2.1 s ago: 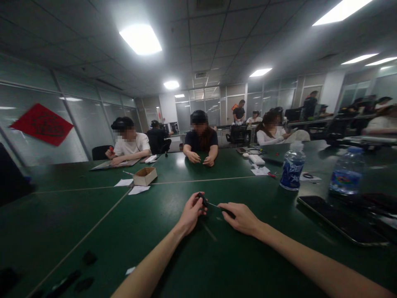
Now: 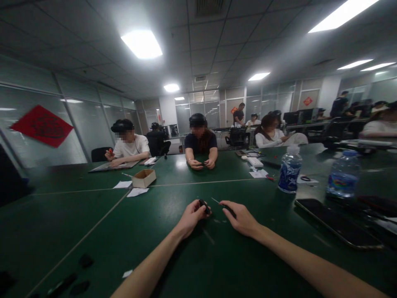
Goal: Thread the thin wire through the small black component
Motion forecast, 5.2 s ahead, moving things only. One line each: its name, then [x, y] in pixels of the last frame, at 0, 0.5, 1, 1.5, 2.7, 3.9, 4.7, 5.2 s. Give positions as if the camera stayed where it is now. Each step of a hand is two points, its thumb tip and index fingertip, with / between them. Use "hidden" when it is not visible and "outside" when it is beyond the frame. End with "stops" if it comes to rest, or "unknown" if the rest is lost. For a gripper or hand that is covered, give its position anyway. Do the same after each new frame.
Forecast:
thin black-handled screwdriver: [223, 206] [220, 214] [222, 209] [221, 213] [222, 205] [222, 215] stops
left hand: [208, 206]/[208, 205] [205, 204]/[205, 198] [205, 204]/[205, 202] [205, 204]/[204, 200] [207, 205]/[207, 206] stops
right hand: [224, 210]/[218, 204] [222, 218]/[216, 216] [222, 213]/[216, 207] [222, 217]/[216, 215] [224, 209]/[218, 203] [222, 218]/[217, 216] [222, 218]/[217, 217] [223, 210]/[217, 208]

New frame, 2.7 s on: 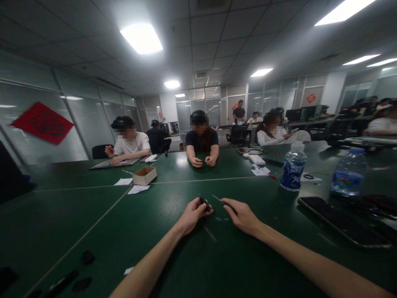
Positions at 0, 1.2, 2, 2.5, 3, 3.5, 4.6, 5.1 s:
thin black-handled screwdriver: [224, 203] [224, 212] stops
right hand: [226, 206]/[219, 201] [224, 216]/[219, 214] [224, 215]/[219, 214] [225, 208]/[218, 205] [223, 213]/[217, 212] [223, 213]/[217, 211] [222, 212]/[217, 211] [222, 213]/[218, 214]

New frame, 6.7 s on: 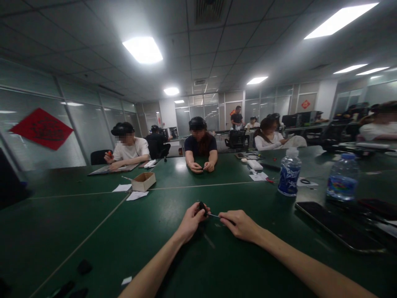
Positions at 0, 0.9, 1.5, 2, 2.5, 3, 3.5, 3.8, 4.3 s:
thin black-handled screwdriver: [222, 218] [222, 213] [222, 214] [222, 215] [221, 217] [221, 218] [221, 216] [225, 206] [221, 217]
right hand: [222, 220]/[218, 221] [222, 215]/[217, 215] [221, 218]/[217, 216] [221, 218]/[216, 217] [221, 220]/[216, 218] [222, 222]/[217, 218] [223, 219]/[217, 216] [226, 209]/[221, 206] [222, 221]/[217, 220]

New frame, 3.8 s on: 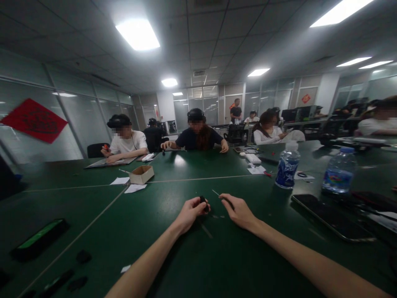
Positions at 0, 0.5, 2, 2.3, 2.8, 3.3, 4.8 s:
thin black-handled screwdriver: [223, 199] [219, 209] [220, 210] [221, 210] [223, 200] [220, 210] [220, 209]
left hand: [208, 203]/[209, 203] [203, 199]/[204, 196] [204, 200]/[204, 199] stops
right hand: [223, 201]/[218, 198] [219, 212]/[214, 212] [218, 212]/[214, 214] [219, 212]/[215, 213] [222, 203]/[218, 203] [219, 211]/[216, 213] [219, 211]/[216, 212]

